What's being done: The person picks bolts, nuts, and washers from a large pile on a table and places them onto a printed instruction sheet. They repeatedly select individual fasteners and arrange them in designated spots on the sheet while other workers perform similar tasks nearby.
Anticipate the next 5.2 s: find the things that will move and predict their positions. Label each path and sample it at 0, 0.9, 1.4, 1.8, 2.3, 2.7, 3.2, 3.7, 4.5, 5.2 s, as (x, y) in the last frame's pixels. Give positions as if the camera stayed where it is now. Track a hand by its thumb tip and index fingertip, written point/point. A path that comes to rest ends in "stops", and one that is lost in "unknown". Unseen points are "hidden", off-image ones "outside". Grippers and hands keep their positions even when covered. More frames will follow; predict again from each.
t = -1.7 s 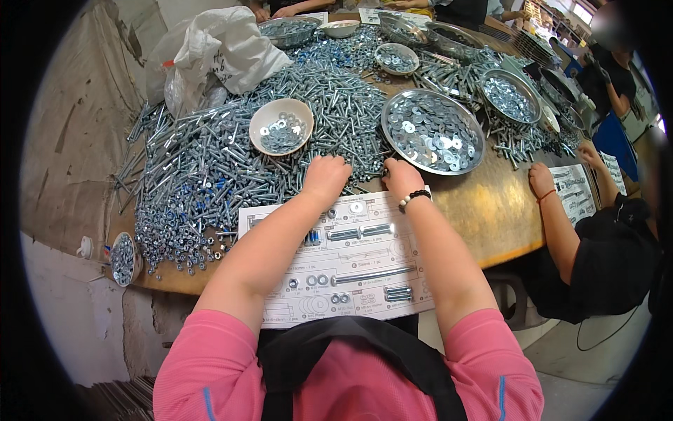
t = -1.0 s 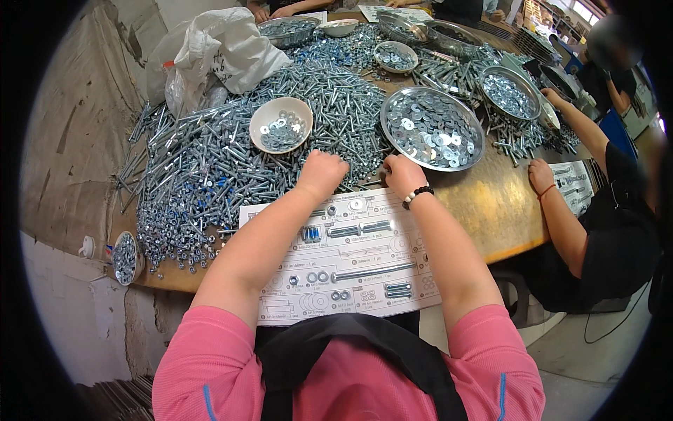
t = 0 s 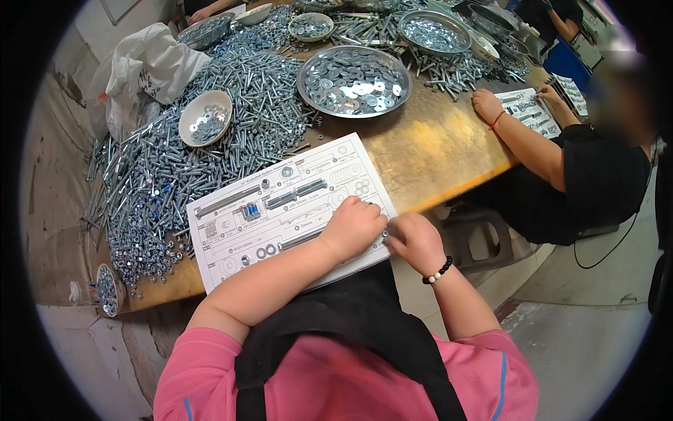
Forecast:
large hex nut: (322, 187) (371, 206) stops
stack of flat washers: hidden hidden hidden hidden hidden hidden hidden (366, 53) (300, 140) (269, 196)
left hand: (374, 228)/(379, 223) (372, 236)/(376, 223) (374, 238)/(379, 225) (375, 240)/(380, 224) (290, 242)/(283, 230) (236, 264)/(229, 256) (233, 263)/(226, 254) (234, 259)/(229, 250) (258, 203)/(252, 182) (268, 213)/(261, 183)
right hand: (389, 239)/(392, 227) (387, 235)/(390, 231) (386, 240)/(385, 225) (389, 239)/(386, 225) (386, 133)/(387, 118) (368, 75)/(363, 65) (355, 67)/(347, 65) (368, 52)/(366, 51) (307, 124)/(298, 124) (269, 202)/(263, 181)

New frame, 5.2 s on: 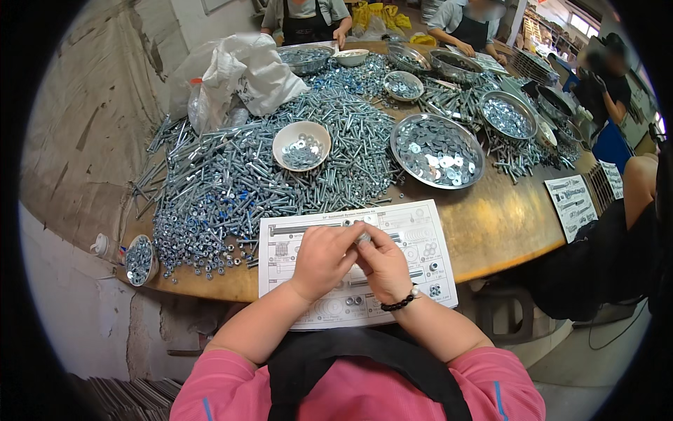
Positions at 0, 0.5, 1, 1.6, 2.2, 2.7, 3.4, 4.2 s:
stack of flat washers: (364, 238) (372, 260) (390, 259) (401, 274) (381, 271) (401, 226) (534, 217) (534, 217)
left hand: (354, 251)/(361, 225) (362, 268)/(375, 250) (389, 260)/(397, 239) (403, 241)/(411, 224) (373, 274)/(387, 260) (407, 233)/(415, 220) (394, 239)/(402, 227) (258, 273)/(258, 259)
right hand: (359, 242)/(354, 222) (372, 269)/(364, 243) (399, 271)/(390, 247) (407, 280)/(401, 256) (383, 280)/(376, 242) (387, 297)/(377, 269) (421, 259)/(417, 243) (440, 254)/(441, 240)

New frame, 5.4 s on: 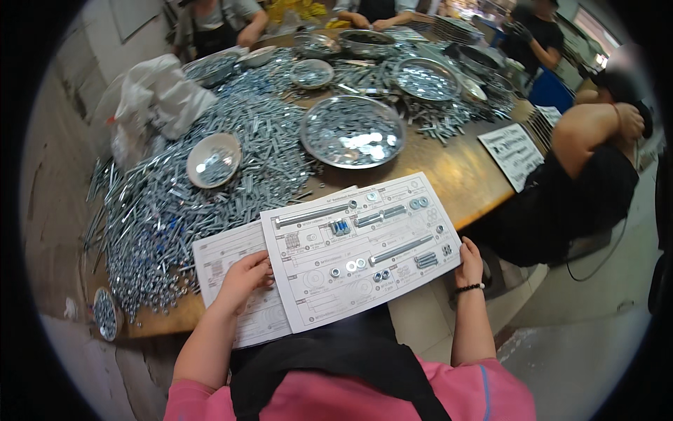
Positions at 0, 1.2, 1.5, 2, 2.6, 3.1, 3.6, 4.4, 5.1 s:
printed instruction sheet: (361, 249) (435, 215) (445, 215) stops
bunch of short bolts: hidden hidden hidden hidden hidden hidden hidden (244, 228) (237, 244)
left hand: (268, 266)/(274, 255) (277, 275)/(276, 258) (277, 282)/(277, 264) (253, 285)/(250, 269) (232, 308)/(229, 293) (234, 306)/(231, 291) unknown
right hand: (463, 244)/(462, 237) (476, 238)/(466, 229) (485, 242)/(477, 235) (355, 190)/(349, 184) (264, 184)/(260, 183) (266, 187)/(255, 184) (264, 189)/(264, 189) (255, 235)/(259, 234) (273, 198)/(281, 193)

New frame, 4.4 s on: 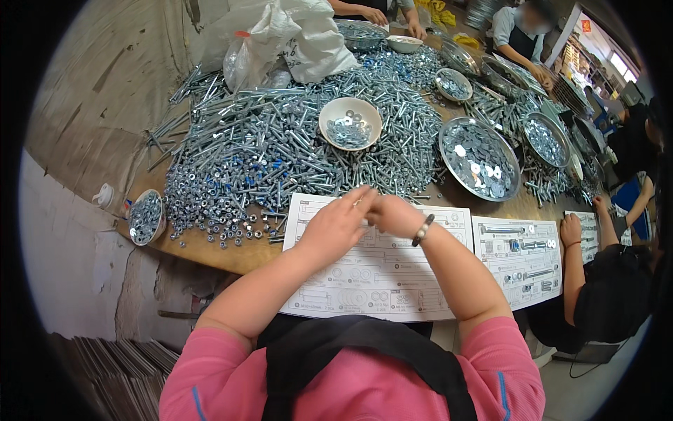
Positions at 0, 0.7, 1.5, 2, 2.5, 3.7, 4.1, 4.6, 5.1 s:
bunch of short bolts: (357, 203) (339, 214) (428, 297) stops
left hand: (361, 224)/(367, 194) (339, 221)/(342, 218) (416, 302)/(421, 292) (420, 305)/(429, 289) (421, 307)/(429, 290) (394, 199)/(405, 192) (370, 189)/(382, 186) (404, 192)/(411, 186) (408, 189)/(413, 188)
right hand: (365, 215)/(366, 214) (386, 184)/(395, 184) (438, 299)/(443, 294) (446, 299)/(449, 287) (493, 293)/(475, 273) (413, 189)/(406, 171) (432, 193)/(424, 183) (434, 193)/(434, 194) (429, 190)/(425, 190)

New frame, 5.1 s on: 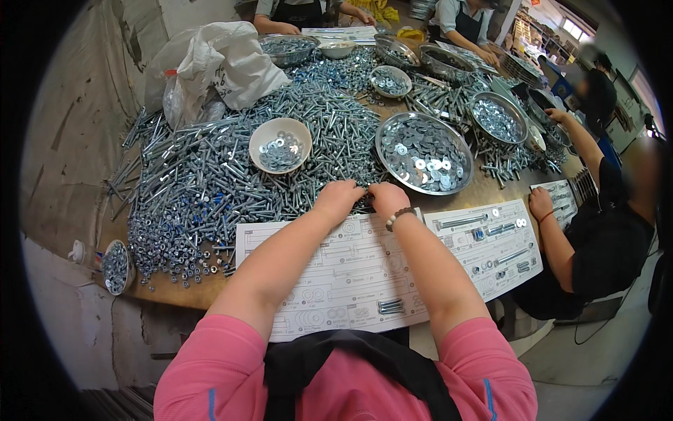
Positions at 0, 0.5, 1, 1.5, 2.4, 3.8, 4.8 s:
bunch of small nuts: hidden hidden hidden (369, 196) (419, 296) (415, 299) hidden
hex nut: hidden hidden (346, 210) (336, 240) (411, 280) (409, 285) hidden
left hand: (353, 199)/(359, 196) (353, 201)/(352, 200) (346, 216)/(346, 208) (335, 244)/(337, 237) (404, 283)/(407, 279) (401, 289)/(409, 282) (205, 223)/(200, 209)
right hand: (376, 196)/(373, 195) (376, 199)/(372, 198) (376, 198)/(376, 195) (376, 195)/(374, 195) (424, 299)/(422, 295) (428, 296)/(426, 290) (305, 258)/(303, 254)

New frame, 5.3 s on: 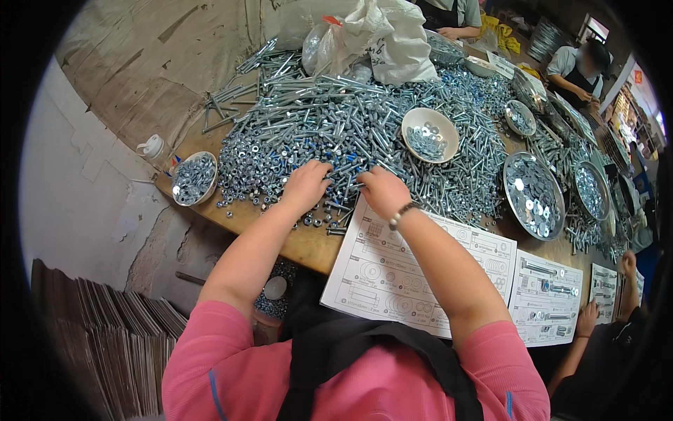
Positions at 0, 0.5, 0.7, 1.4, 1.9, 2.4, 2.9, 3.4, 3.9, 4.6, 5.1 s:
bunch of medium hex bolts: hidden hidden (332, 151) (314, 162) (312, 163) (432, 231) (472, 253) (442, 253) (447, 251) stops
bunch of medium hex bolts: hidden hidden hidden (347, 188) (370, 191) (451, 248) (483, 267) (478, 262) (480, 259) (469, 260) (469, 260)
left hand: (328, 182)/(330, 167) (318, 164)/(318, 157) (335, 157)/(326, 149) (315, 153)/(315, 164) (319, 162)/(322, 164) (421, 232)/(423, 227) (462, 250)/(463, 245) (431, 256)/(434, 243) (436, 254)/(440, 246) (379, 239)/(382, 215) (291, 230)/(286, 214)
right hand: (364, 188)/(361, 183) (357, 173)/(355, 172) (362, 172)/(358, 169) (351, 191)/(353, 191) (363, 192)/(365, 189) (447, 254)/(449, 252) (472, 269)/(474, 265) (468, 264)/(470, 257) (468, 264)/(470, 255) (450, 240)/(452, 231) (326, 225)/(327, 220)

